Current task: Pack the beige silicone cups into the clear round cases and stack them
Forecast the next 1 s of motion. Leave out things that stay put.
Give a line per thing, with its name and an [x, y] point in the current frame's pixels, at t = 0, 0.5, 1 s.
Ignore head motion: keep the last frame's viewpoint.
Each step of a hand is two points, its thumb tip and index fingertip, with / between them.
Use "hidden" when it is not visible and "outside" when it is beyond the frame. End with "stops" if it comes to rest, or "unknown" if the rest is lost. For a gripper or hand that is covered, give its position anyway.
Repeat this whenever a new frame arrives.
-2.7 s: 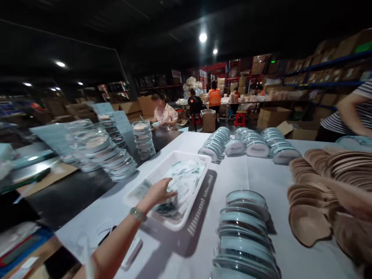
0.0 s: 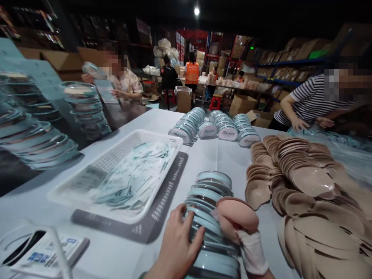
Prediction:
beige silicone cup: hidden [241, 204] [209, 223]
left hand: [199, 225]/[196, 216] [203, 230]/[197, 230] [201, 233]/[196, 206]

